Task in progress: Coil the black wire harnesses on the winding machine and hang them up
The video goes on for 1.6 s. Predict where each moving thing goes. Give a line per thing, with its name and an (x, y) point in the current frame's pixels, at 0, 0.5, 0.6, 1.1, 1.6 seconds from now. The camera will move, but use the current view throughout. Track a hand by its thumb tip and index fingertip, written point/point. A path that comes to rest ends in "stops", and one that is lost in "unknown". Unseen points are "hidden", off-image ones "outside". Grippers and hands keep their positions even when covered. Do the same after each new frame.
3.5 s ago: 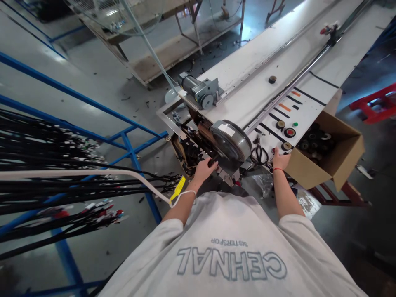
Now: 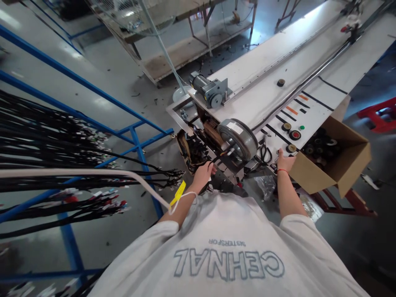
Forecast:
left hand: (213, 164)/(215, 166) (221, 153)/(224, 159) (220, 153)/(221, 158) (219, 146)/(224, 154) (233, 150)/(230, 152)

